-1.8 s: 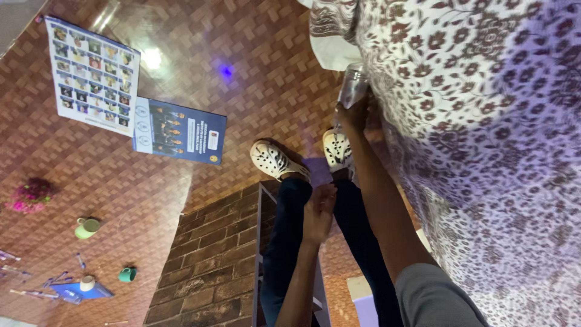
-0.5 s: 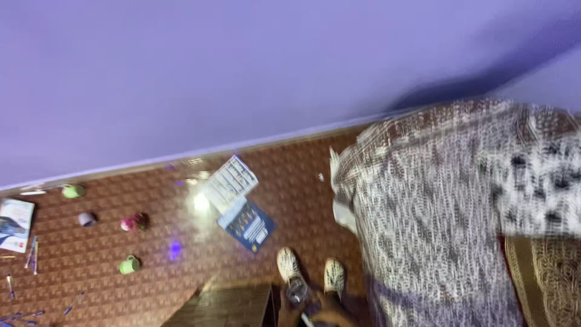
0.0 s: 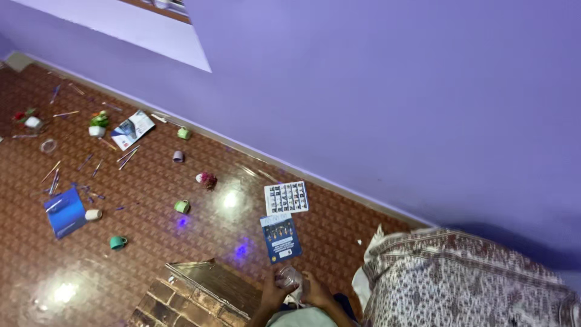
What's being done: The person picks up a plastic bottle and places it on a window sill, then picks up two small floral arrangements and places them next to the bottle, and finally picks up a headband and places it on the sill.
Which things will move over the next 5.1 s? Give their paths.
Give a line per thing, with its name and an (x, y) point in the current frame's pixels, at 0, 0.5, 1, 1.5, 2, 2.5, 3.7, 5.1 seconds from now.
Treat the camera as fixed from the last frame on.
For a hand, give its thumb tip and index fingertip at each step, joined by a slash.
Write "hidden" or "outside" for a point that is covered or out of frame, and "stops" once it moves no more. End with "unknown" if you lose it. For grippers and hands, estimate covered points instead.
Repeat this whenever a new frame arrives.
clear plastic bottle: (290, 281) (316, 239) (297, 215) (251, 204) (201, 199) (176, 194) (135, 99) outside
left hand: (300, 285)/(283, 263) (326, 243)/(304, 217) (307, 213)/(283, 206) (252, 201)/(246, 199) (199, 197)/(193, 194) (173, 192)/(168, 200) (126, 99)/(128, 95) (101, 59)/(108, 63)
right hand: (296, 300)/(298, 269) (319, 258)/(316, 227) (309, 230)/(297, 205) (262, 216)/(254, 193) (212, 209)/(207, 187) (191, 195)/(178, 185) (138, 108)/(139, 86) outside

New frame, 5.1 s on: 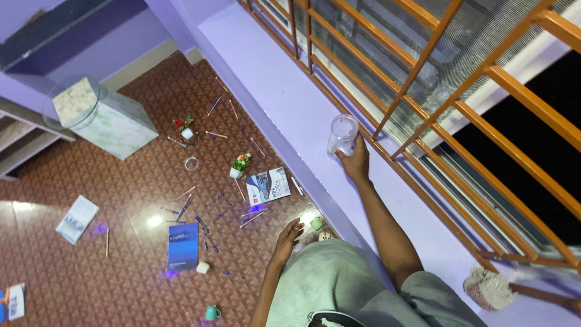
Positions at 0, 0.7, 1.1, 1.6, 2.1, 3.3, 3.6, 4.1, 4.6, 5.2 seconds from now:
left hand: (296, 227)/(299, 219) (283, 233)/(285, 228) (256, 306)/(260, 308) (239, 288)/(241, 287) (178, 258)/(181, 256) (118, 183)/(122, 183) (123, 198)/(129, 200) (98, 155)/(103, 159) (147, 156)/(150, 158) (181, 161)/(186, 162)
right hand: (335, 151)/(354, 129) (337, 162)/(357, 144) (311, 227)/(308, 223) (296, 234)/(299, 230) (219, 218)/(221, 215) (159, 157)/(161, 157) (165, 149)/(168, 149) (146, 126)/(148, 126) (154, 149)/(158, 150) (187, 165)/(191, 161)

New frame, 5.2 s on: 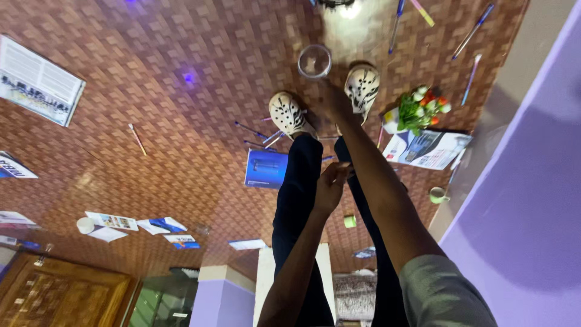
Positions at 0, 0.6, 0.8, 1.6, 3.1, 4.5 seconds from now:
round clear plastic lid: (314, 62) (314, 71) (321, 100) (342, 290) outside outside
left hand: (345, 170)/(349, 167) (336, 163)/(339, 159) (331, 175)/(334, 172) (249, 257)/(252, 247) outside outside
right hand: (314, 100)/(319, 78) (324, 95)/(322, 83) (326, 119)/(332, 109) (340, 297)/(350, 287) outside outside

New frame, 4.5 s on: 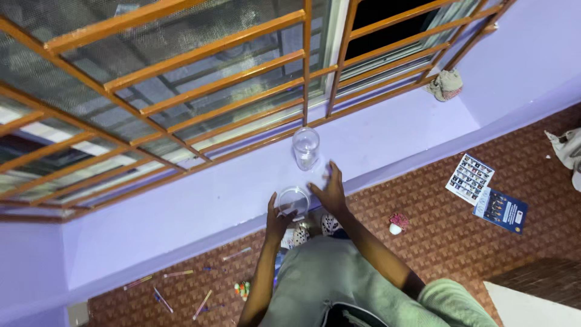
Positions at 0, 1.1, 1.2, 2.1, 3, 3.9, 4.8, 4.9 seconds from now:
round clear plastic lid: (293, 202) (301, 176) (301, 175) (304, 172) stops
left hand: (294, 213)/(275, 193) (313, 185)/(287, 163) (313, 183)/(288, 162) (305, 180)/(292, 167) (301, 186)/(293, 169) (300, 190)/(293, 170) (297, 185)/(291, 168) (297, 186)/(289, 168)
right hand: (309, 186)/(331, 162) (309, 172)/(313, 147) (307, 172)/(311, 148) (309, 177)/(313, 158) (303, 175)/(320, 157) (304, 177)/(313, 161) (318, 195)/(325, 176) (317, 195)/(324, 177)

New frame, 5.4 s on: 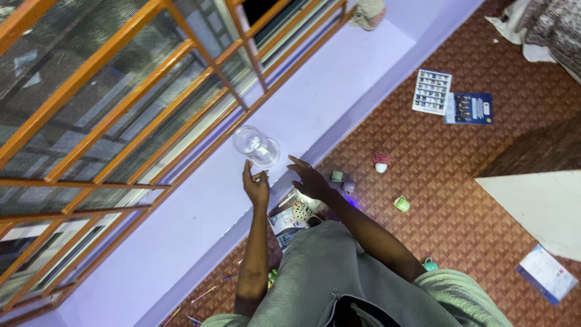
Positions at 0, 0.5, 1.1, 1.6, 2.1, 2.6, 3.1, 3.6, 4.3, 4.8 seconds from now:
left hand: (263, 173)/(247, 159) (282, 184)/(275, 176) (319, 235)/(316, 236) (380, 210)/(377, 207) (343, 207)/(341, 204) (354, 201)/(352, 199) (397, 189)/(392, 184) (374, 207)/(369, 205) (406, 145)/(403, 143) (424, 167)/(423, 164)
right hand: (294, 185)/(290, 168) (364, 236)/(366, 225) (405, 276)/(406, 277) (400, 288)/(400, 285) (384, 289)/(388, 291) (419, 275)/(422, 276) (450, 242)/(449, 239) (475, 198)/(473, 196) (448, 160)/(443, 161) (443, 161)/(439, 161)

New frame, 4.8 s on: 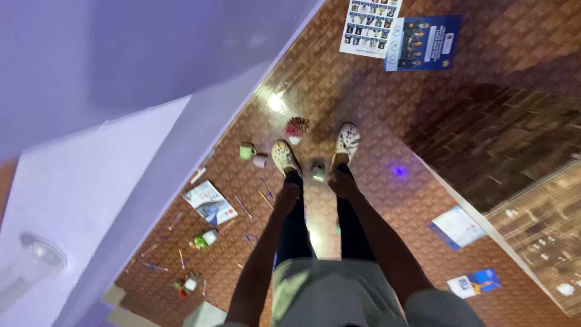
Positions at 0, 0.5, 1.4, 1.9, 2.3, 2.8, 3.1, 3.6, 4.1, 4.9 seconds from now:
pink flowers in a small white pot: (296, 130) (296, 130) (303, 144) (294, 143) (299, 146) (303, 168) (309, 186) (316, 213) (257, 198) (154, 183)
left hand: (300, 193)/(300, 188) (295, 140)/(293, 138) (287, 158)/(284, 154) (297, 156)/(296, 151) (288, 162)/(285, 154) (296, 181)/(294, 171) (316, 198)/(304, 177) (338, 242)/(312, 215) (263, 233)/(239, 209) (143, 233)/(125, 225)
right hand: (328, 181)/(326, 175) (316, 156)/(315, 150) (299, 166)/(303, 153) (293, 154)/(293, 145) (297, 160)/(301, 150) (305, 186)/(307, 173) (315, 205)/(315, 200) (327, 232)/(328, 231) (262, 222)/(264, 219) (175, 217)/(162, 177)

